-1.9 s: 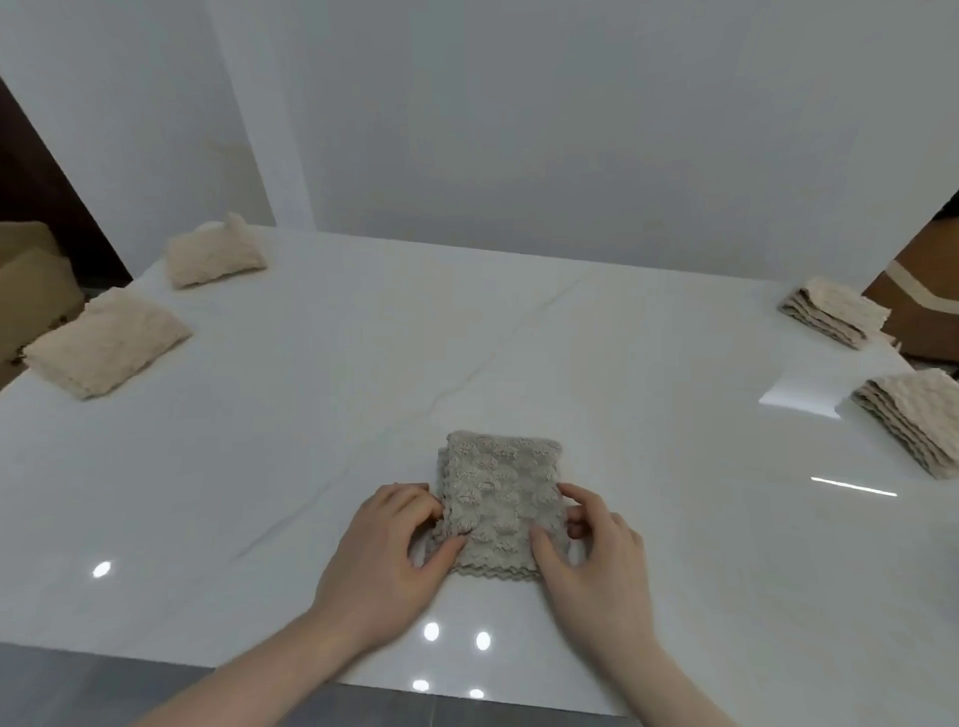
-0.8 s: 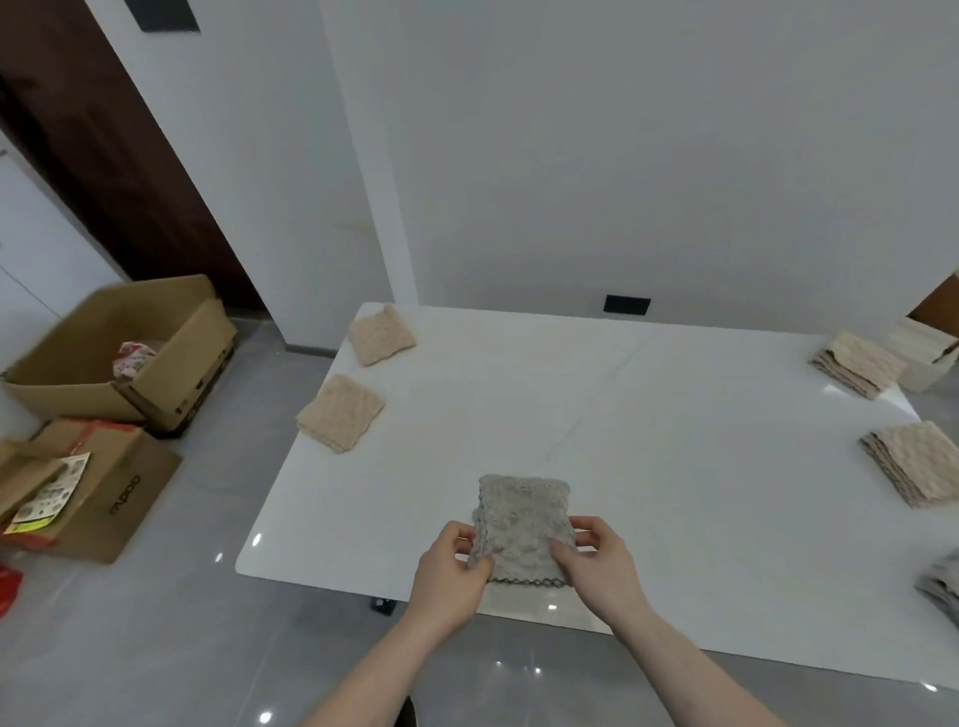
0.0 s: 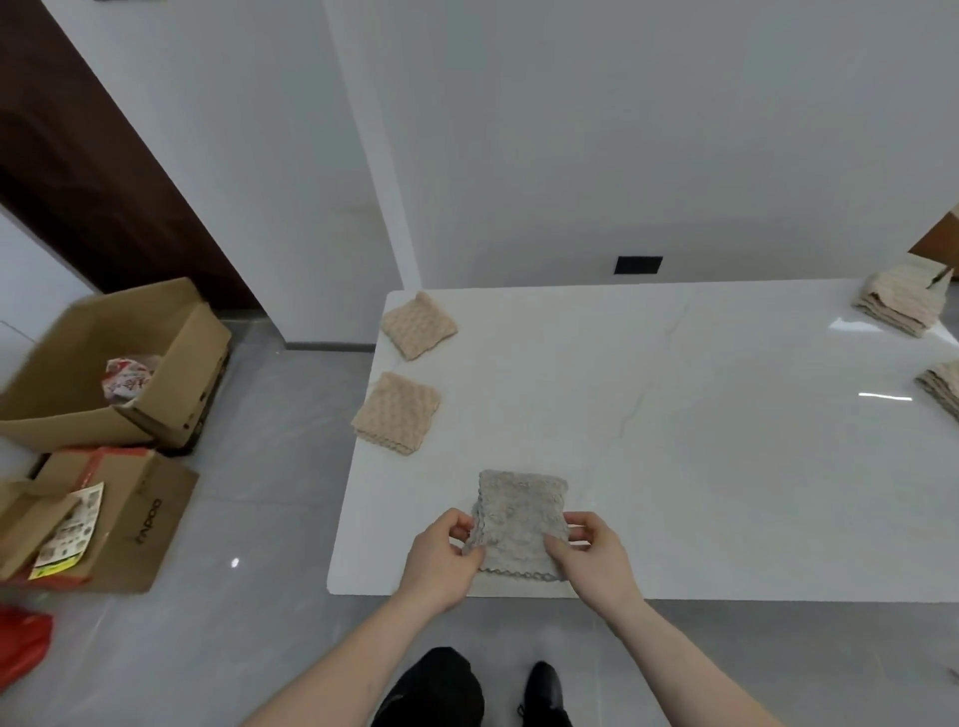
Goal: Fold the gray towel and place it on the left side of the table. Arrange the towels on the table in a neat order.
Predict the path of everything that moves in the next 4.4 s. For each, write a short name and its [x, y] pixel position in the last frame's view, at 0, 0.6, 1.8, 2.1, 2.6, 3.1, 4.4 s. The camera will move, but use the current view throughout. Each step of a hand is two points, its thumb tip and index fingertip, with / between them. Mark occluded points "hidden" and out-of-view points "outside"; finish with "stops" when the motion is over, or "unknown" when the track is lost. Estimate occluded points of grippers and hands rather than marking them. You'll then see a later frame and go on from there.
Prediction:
folded gray towel: [520, 525] [389, 507] [366, 524] [360, 516] [376, 531] [376, 531] [385, 526]
left hand: [483, 547]/[481, 537] [368, 521]/[368, 510] [343, 561]/[383, 527] [393, 532]/[420, 503] [482, 563]/[501, 526] [427, 566]/[443, 527] [353, 518]/[356, 503]
right hand: [548, 538]/[558, 522] [420, 529]/[439, 518] [394, 564]/[426, 528] [455, 561]/[481, 523] [587, 572]/[597, 524] [549, 544]/[555, 497] [416, 532]/[434, 518]

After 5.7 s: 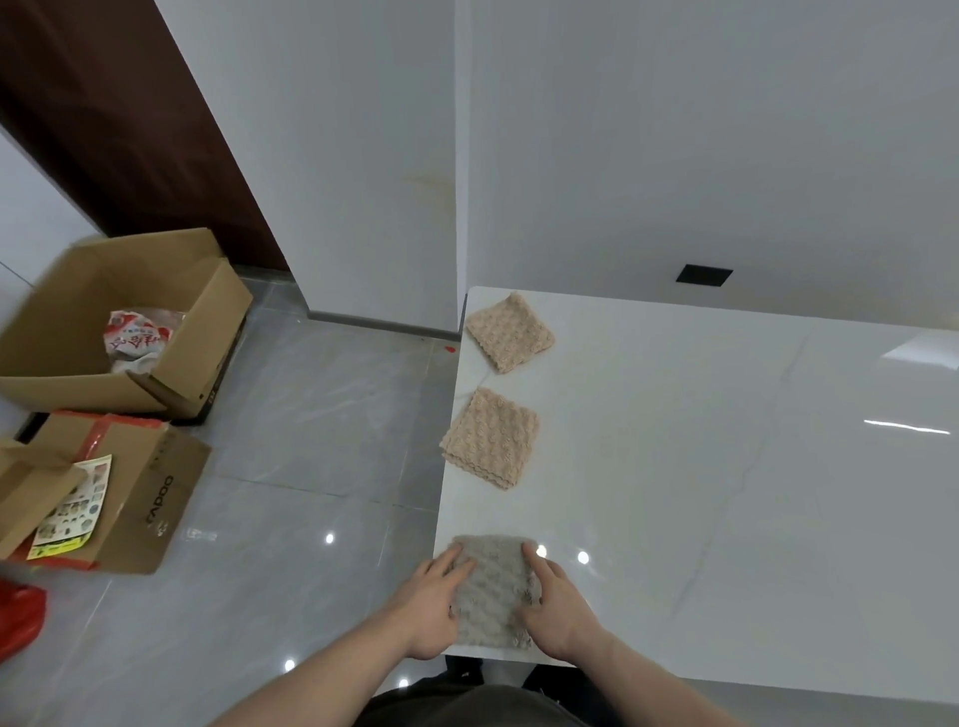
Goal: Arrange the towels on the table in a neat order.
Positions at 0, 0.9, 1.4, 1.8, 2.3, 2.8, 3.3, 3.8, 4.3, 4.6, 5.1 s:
left hand: [457, 605]/[472, 549] [472, 442]/[465, 415] [474, 468]/[467, 443] [470, 459]/[463, 417] [474, 471]/[481, 422] [474, 463]/[489, 437] [485, 336]/[482, 312] [493, 347]/[497, 336] [491, 344]/[490, 334] [499, 357]/[494, 339] [495, 363]/[503, 330]
right hand: [527, 605]/[529, 542] [521, 454]/[540, 420] [532, 461]/[522, 425] [525, 473]/[527, 440] [528, 480]/[516, 434] [534, 469]/[517, 434] [547, 369]/[560, 343] [540, 380]/[555, 354] [533, 358]/[553, 335] [531, 359]/[538, 332] [537, 381]/[525, 349]

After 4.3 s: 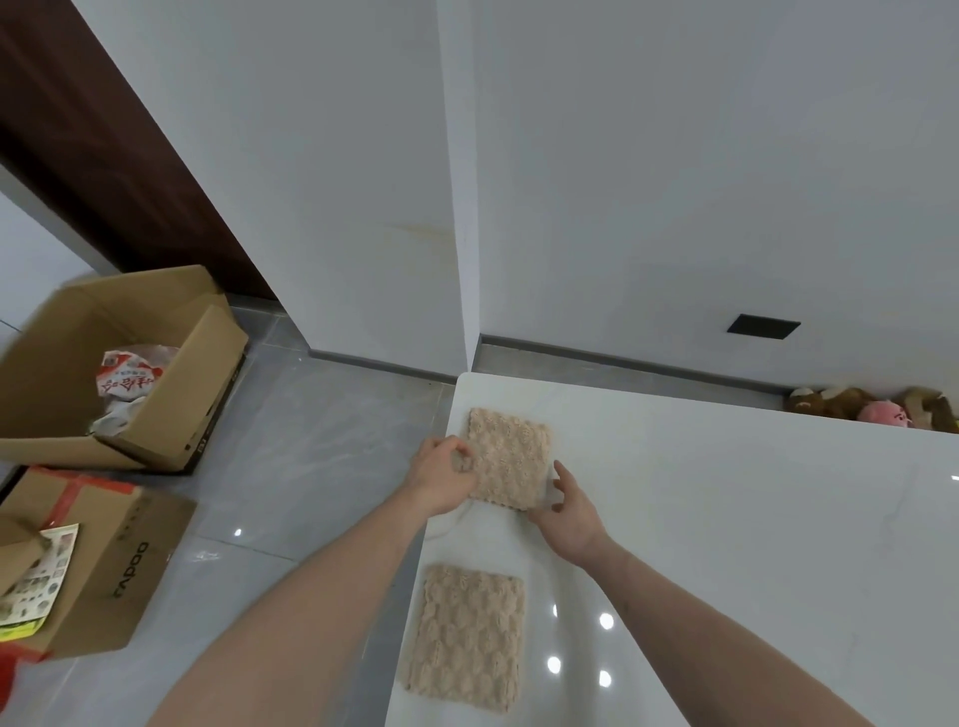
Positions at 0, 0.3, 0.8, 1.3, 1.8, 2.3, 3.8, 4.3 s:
left hand: [471, 476]/[472, 457] [481, 495]/[478, 460] [478, 494]/[493, 445] [476, 543]/[488, 487] outside outside outside outside
right hand: [525, 504]/[557, 460] [523, 504]/[536, 456] [530, 532]/[519, 477] [541, 591]/[535, 523] outside outside outside outside

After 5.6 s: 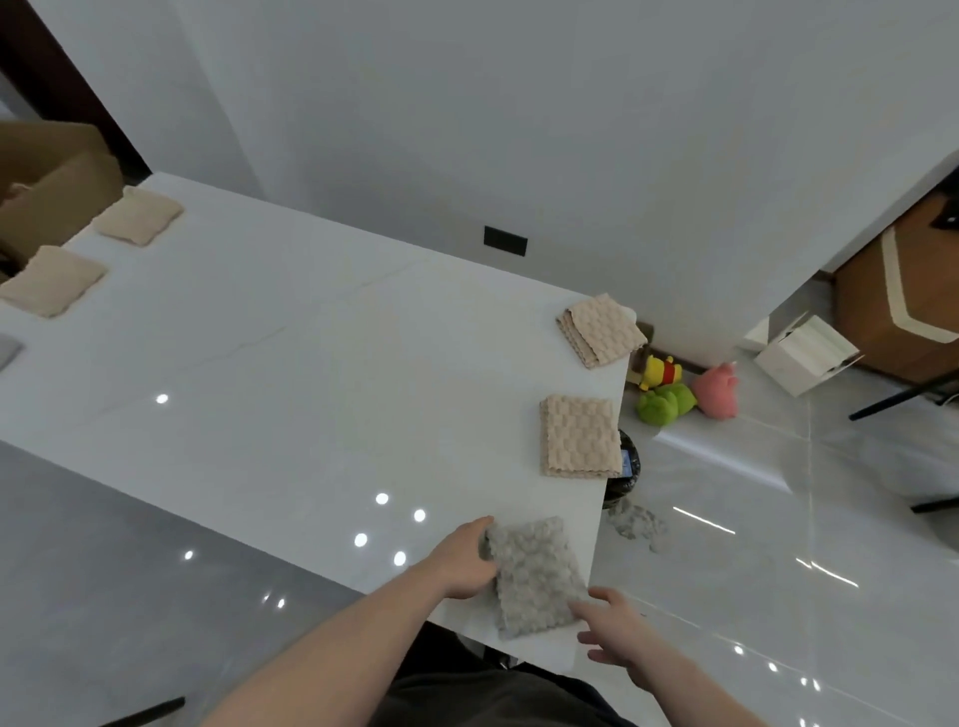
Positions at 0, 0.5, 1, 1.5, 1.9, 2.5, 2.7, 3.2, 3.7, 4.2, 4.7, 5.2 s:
left hand: [518, 559]/[505, 522] [488, 552]/[490, 560] [510, 576]/[490, 540] [501, 575]/[491, 578] [510, 571]/[503, 564] [499, 634]/[515, 580] [496, 634]/[514, 589] [515, 608]/[527, 574] [576, 521]/[572, 498] [612, 492]/[566, 481] [600, 469]/[596, 462] [574, 474]/[552, 474]
right hand: [571, 602]/[588, 596] [586, 571]/[581, 558] [567, 570]/[579, 544] [564, 552]/[570, 553] [570, 578]/[572, 575] [564, 613]/[551, 560] [560, 622]/[548, 568] [573, 595]/[566, 547] [653, 497]/[642, 464] [622, 413]/[612, 380] [617, 430]/[607, 421] [611, 431]/[600, 416]

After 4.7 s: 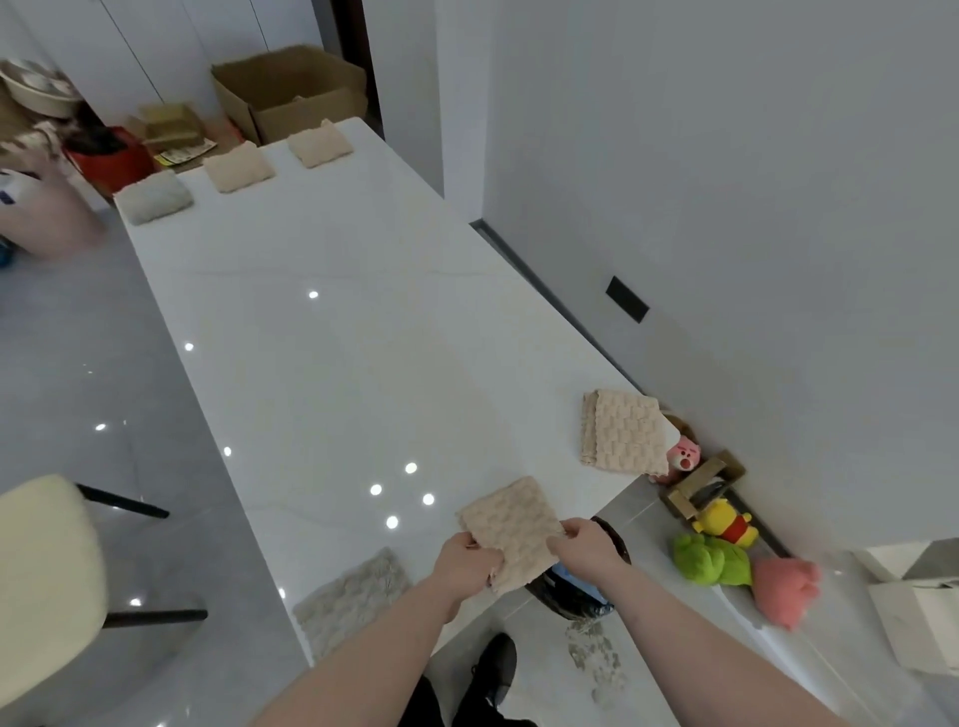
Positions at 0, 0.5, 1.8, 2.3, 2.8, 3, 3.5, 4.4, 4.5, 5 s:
folded beige towel: [514, 532] [502, 530] [488, 541] [487, 537] [500, 534] [499, 522] stops
folded beige towel: [625, 432] [625, 432] [625, 432] [625, 432] [625, 432] [622, 430] [616, 439] [606, 464] [602, 453] [598, 457]
left hand: [498, 563]/[501, 554] [472, 550]/[457, 536] [454, 620]/[473, 565] [447, 603]/[469, 552] [478, 571]/[483, 538] [505, 545]/[513, 515] [562, 501]/[563, 478] [608, 500]/[599, 469] [600, 495]/[593, 460] [599, 499]/[573, 461]
right hand: [553, 539]/[558, 525] [542, 536]/[547, 513] [525, 570]/[534, 526] [522, 578]/[520, 531] [565, 533]/[548, 511] [635, 464]/[631, 433] [639, 434]/[638, 402] [632, 459]/[626, 457] [632, 451]/[625, 446] [615, 446]/[614, 421]

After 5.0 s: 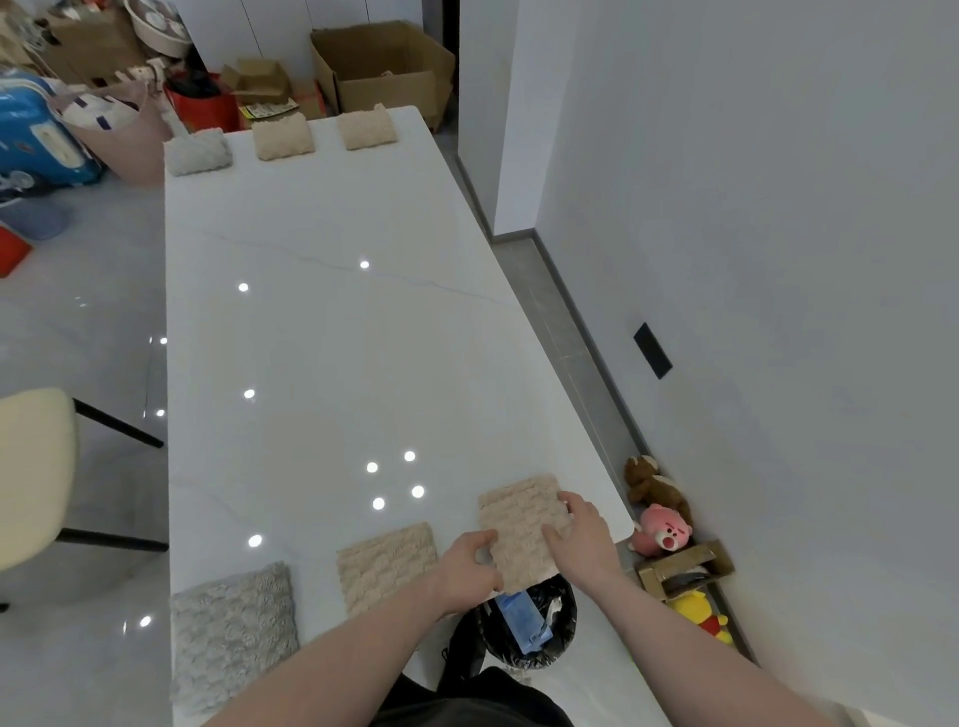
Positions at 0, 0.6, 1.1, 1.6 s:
left hand: [499, 583]/[495, 528] [490, 566]/[504, 518] [431, 590]/[440, 542] [293, 626]/[317, 575]
right hand: [546, 525]/[558, 496] [549, 514]/[544, 473] [525, 548]/[526, 501] [397, 626]/[393, 573]

